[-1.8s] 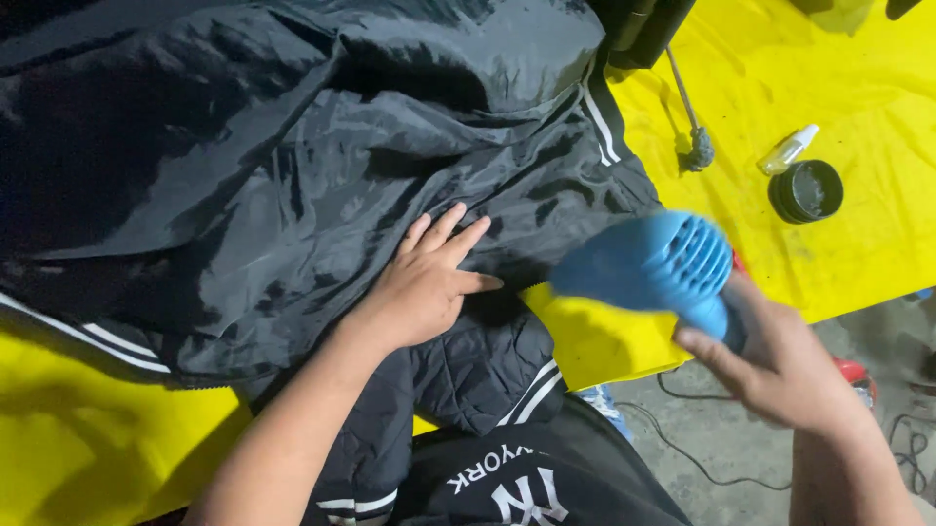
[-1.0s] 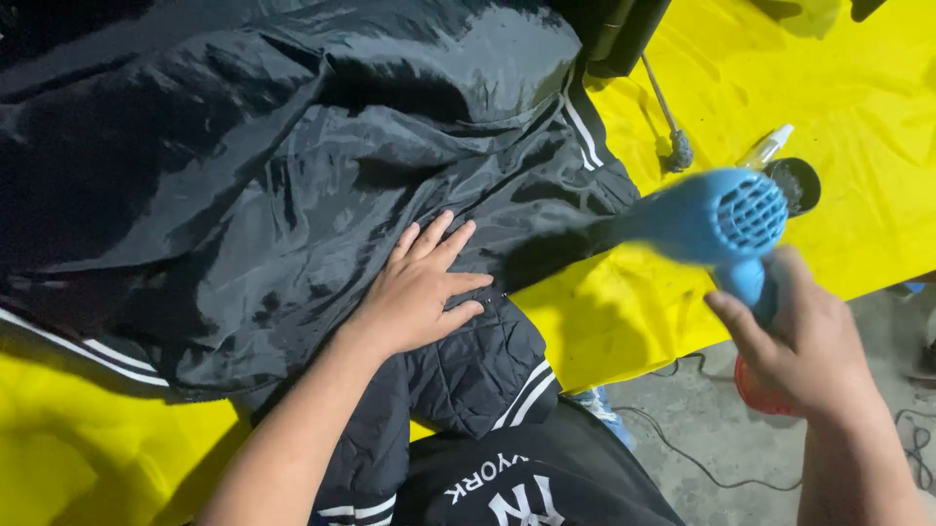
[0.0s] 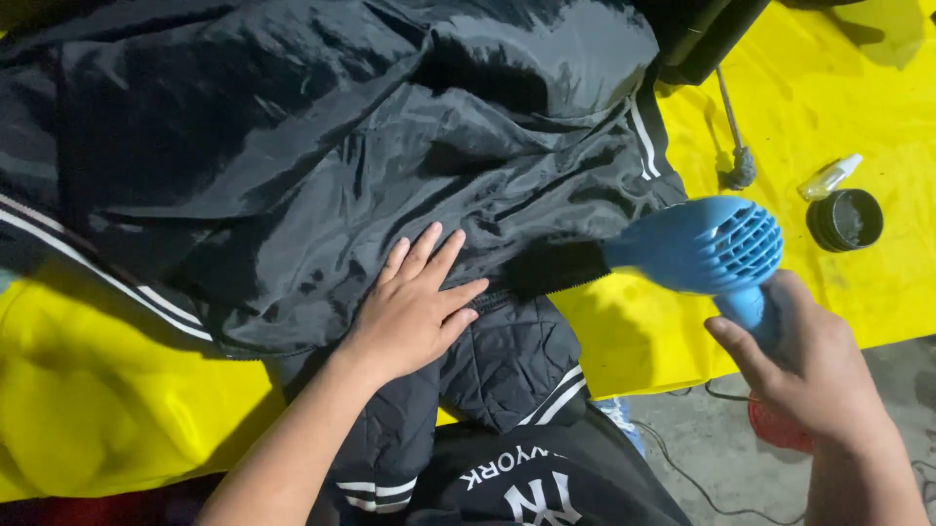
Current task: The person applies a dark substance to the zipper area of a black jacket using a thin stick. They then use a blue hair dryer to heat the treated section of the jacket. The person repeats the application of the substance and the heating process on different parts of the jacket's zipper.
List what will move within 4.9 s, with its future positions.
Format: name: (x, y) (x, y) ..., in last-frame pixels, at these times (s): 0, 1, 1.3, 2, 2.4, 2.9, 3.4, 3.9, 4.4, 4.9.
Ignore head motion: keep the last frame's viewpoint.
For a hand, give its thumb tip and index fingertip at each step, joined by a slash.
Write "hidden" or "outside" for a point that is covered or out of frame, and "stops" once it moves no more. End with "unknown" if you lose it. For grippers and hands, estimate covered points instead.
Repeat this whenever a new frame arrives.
blue hair dryer: (705, 254) (536, 296) (517, 305) (339, 349) (386, 341) (413, 325) (526, 286) (574, 300) (636, 293) (724, 275)
black jacket with white-striped trim: (351, 183) (351, 183) (351, 183) (376, 194) (407, 189) (370, 176) (360, 189) stops
left hand: (474, 311)/(487, 279) (348, 309)/(355, 303) (204, 371)/(178, 345) (230, 320)/(249, 340) (274, 355)/(231, 329) (273, 372)/(240, 341) (275, 369)/(270, 370) (428, 309)/(423, 298) (459, 305)/(475, 287) (566, 284)/(582, 274)
right hand: (714, 330)/(750, 308) (568, 361)/(581, 333) (553, 363)/(563, 331) (387, 408)/(370, 323) (432, 401)/(417, 313) (447, 397)/(467, 343) (552, 357)/(564, 306) (598, 373)/(621, 351) (657, 372)/(669, 348) (730, 347)/(763, 331)

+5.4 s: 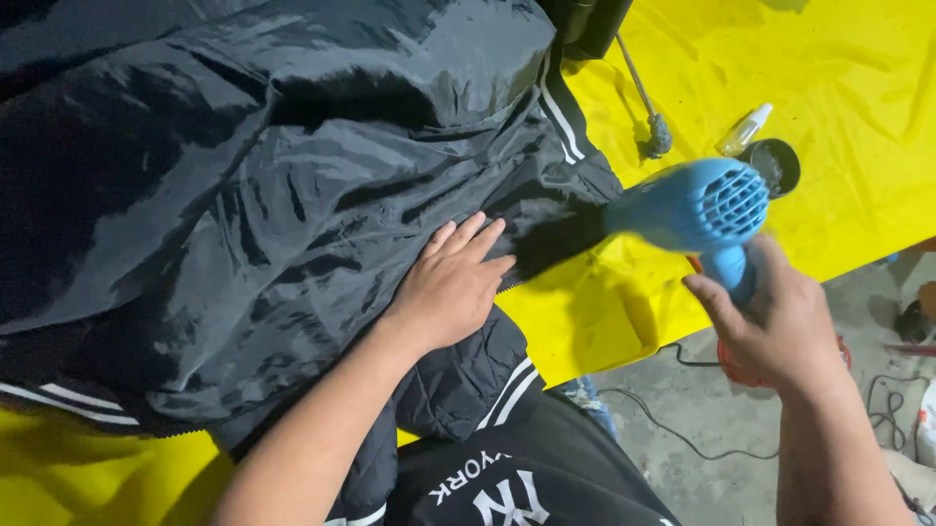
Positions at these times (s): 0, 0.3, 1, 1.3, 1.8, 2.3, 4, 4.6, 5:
blue hair dryer: (699, 212) (651, 229) (531, 273) (357, 358) (331, 383) (270, 434) (846, 131) stops
black jacket with white-striped trim: (278, 212) (278, 212) (278, 212) (343, 209) (335, 214) (349, 207) (304, 230) (283, 229) (277, 234)
left hand: (503, 282)/(514, 261) (457, 290)/(477, 277) (171, 430)/(103, 435) (152, 432)/(128, 405) (180, 424)/(161, 420) (210, 432)/(201, 424) (164, 477)/(156, 455) (157, 434)/(156, 422) (77, 416)/(82, 405)
right hand: (694, 284)/(731, 254) (651, 303)/(672, 272) (564, 340)/(586, 310) (406, 421)/(413, 375) (380, 446)/(377, 394) (327, 482)/(332, 433) (836, 156)/(832, 192) (609, 237)/(616, 233) (541, 397)/(538, 330)

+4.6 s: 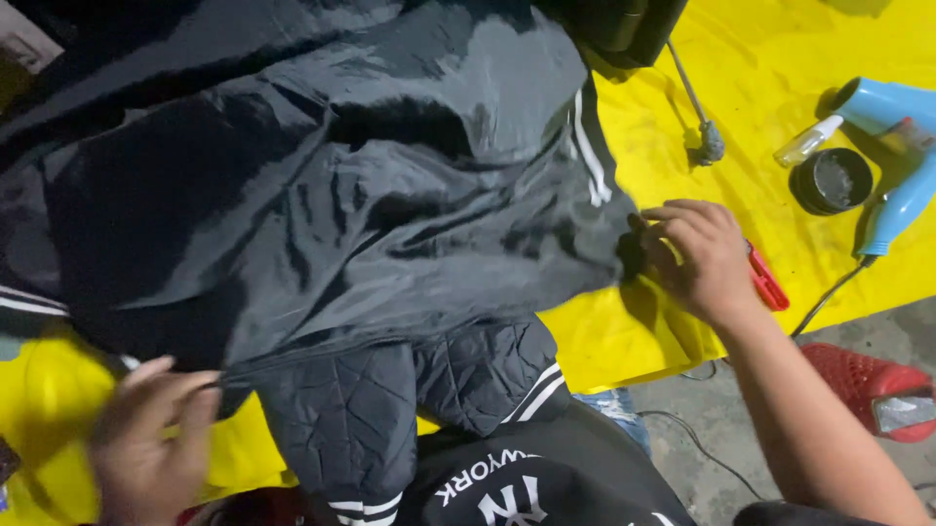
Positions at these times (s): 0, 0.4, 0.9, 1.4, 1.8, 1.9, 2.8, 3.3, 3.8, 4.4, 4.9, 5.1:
black jacket with white-striped trim: (329, 219) (323, 222) (316, 264) (316, 219) (332, 205) (342, 208) stops
thin stick with gray swab tip: (690, 95) (690, 95) (690, 95) (690, 95) (690, 95) (679, 78) (622, 208) (810, 193) (739, 144) (689, 179) (590, 205) (679, 162)
left hand: (207, 390)/(208, 380) (144, 362)/(149, 353) (98, 518)/(108, 486) (547, 298)/(542, 242) (507, 281)/(497, 229) (508, 282)/(494, 227) (572, 308)/(554, 267) (571, 308)/(555, 266) (566, 309)/(550, 265) (555, 312)/(541, 280) (544, 326)/(531, 288) (546, 325)/(538, 279)
right hand: (643, 243)/(650, 238) (561, 399)/(561, 330) (718, 300)/(708, 299) (510, 273)/(515, 217) (580, 208)/(595, 162) (657, 128)/(695, 112) (587, 229)/(593, 213) (653, 185)/(669, 173) (631, 179)/(648, 187) (558, 216)/(575, 229) (527, 246)/(549, 248) (592, 196)/(605, 210)

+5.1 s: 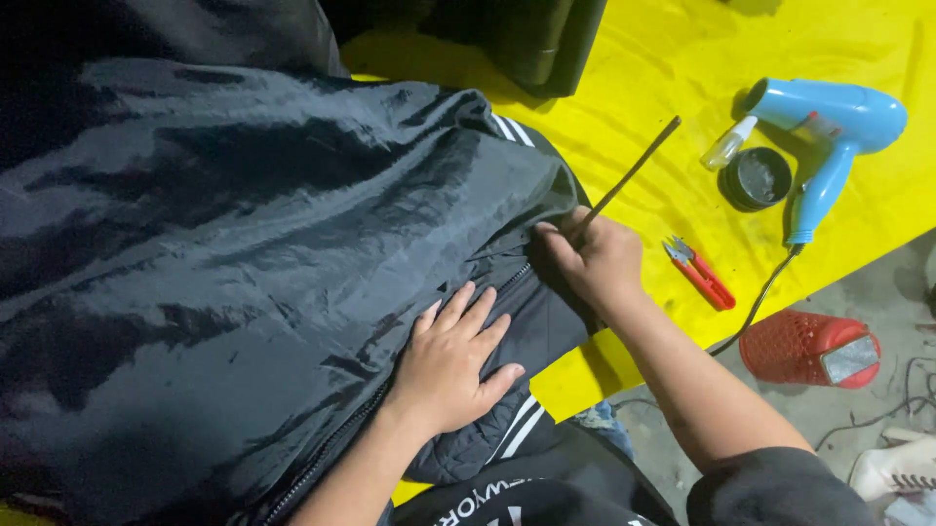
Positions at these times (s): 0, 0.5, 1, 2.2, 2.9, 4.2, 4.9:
thin stick with gray swab tip: (622, 181) (628, 175) (594, 218) (896, 107) (868, 116) (568, 230) (594, 219)
left hand: (521, 369)/(505, 319) (516, 367)/(506, 321) (515, 369)/(503, 327) (520, 368)/(509, 323) (522, 368)/(510, 322) (481, 340)/(466, 312) (481, 344)/(463, 314)
right hand: (544, 227)/(559, 238) (548, 224)/(568, 230) (498, 270)/(520, 272) (776, 162)/(788, 148) (772, 168)/(775, 155) (525, 272)/(534, 253) (528, 264)/(539, 250)

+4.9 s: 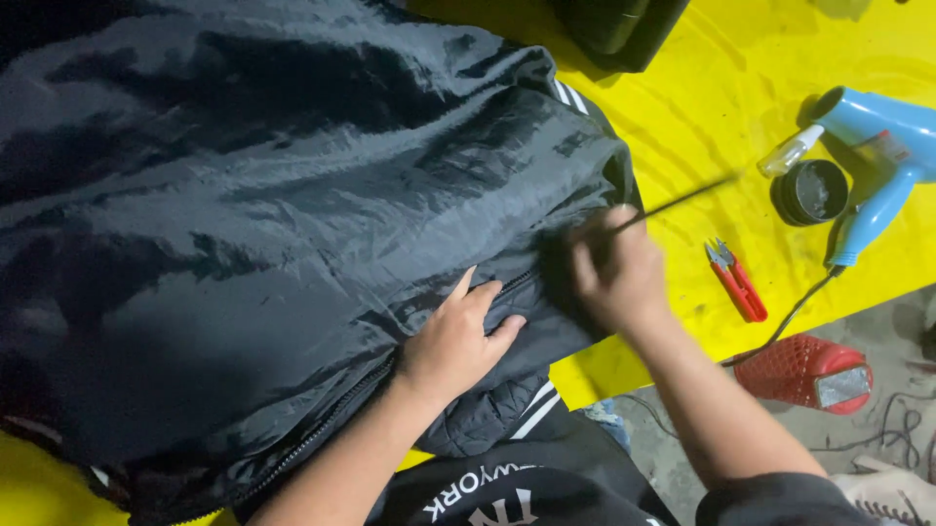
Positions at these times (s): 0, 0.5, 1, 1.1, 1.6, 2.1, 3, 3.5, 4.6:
black jacket with white-striped trim: (307, 256) (307, 256) (307, 256) (307, 256) (307, 256) (307, 256) (304, 245) (329, 238) (371, 229)
thin stick with gray swab tip: (661, 207) (621, 236) (571, 261) (570, 256) (591, 258) (589, 266) (690, 300) (711, 328) (774, 221)
left hand: (513, 322)/(496, 288) (512, 316)/(494, 287) (505, 321)/(490, 288) (512, 316)/(496, 288) (512, 320)/(493, 290) (514, 318)/(498, 289) (473, 346)/(466, 336) (544, 334)/(542, 325) (601, 305)/(616, 280)
right hand: (572, 246)/(586, 233) (540, 268)/(540, 258) (511, 290)/(515, 277) (514, 294)/(523, 277) (548, 264)/(567, 260) (525, 278)/(533, 271) (615, 268)/(616, 234) (696, 229)/(699, 228) (674, 244)/(682, 241)

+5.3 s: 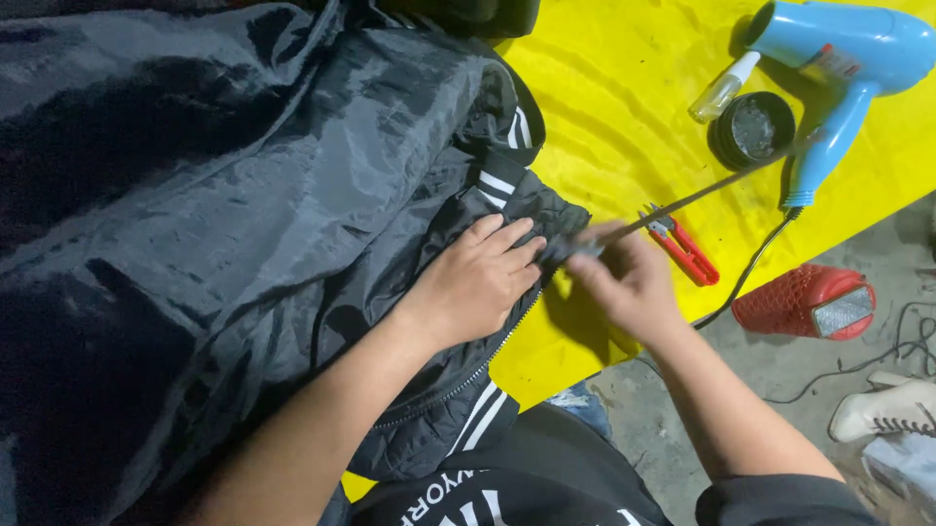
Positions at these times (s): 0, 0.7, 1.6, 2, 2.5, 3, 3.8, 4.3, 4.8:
black jacket with white-striped trim: (263, 248) (263, 248) (243, 257) (276, 262) stops
thin stick with gray swab tip: (680, 202) (694, 158) (631, 173) (657, 193) (615, 217) (585, 247) (696, 216) (647, 195) (661, 157)
left hand: (517, 281)/(539, 269) (520, 305)/(538, 272) (503, 280)/(512, 284) (504, 323)/(512, 296) (507, 342)/(508, 282) (506, 345)/(511, 279) (515, 349)/(507, 286) (477, 368)/(481, 334) (478, 372)/(478, 325)
right hand: (566, 257)/(575, 234) (575, 215)/(601, 201) (536, 263)/(556, 248) (534, 276)/(548, 267) (515, 297)/(539, 286) (504, 322)/(526, 305) (544, 253)/(567, 230) (525, 254)/(551, 230) (546, 239)/(571, 226)

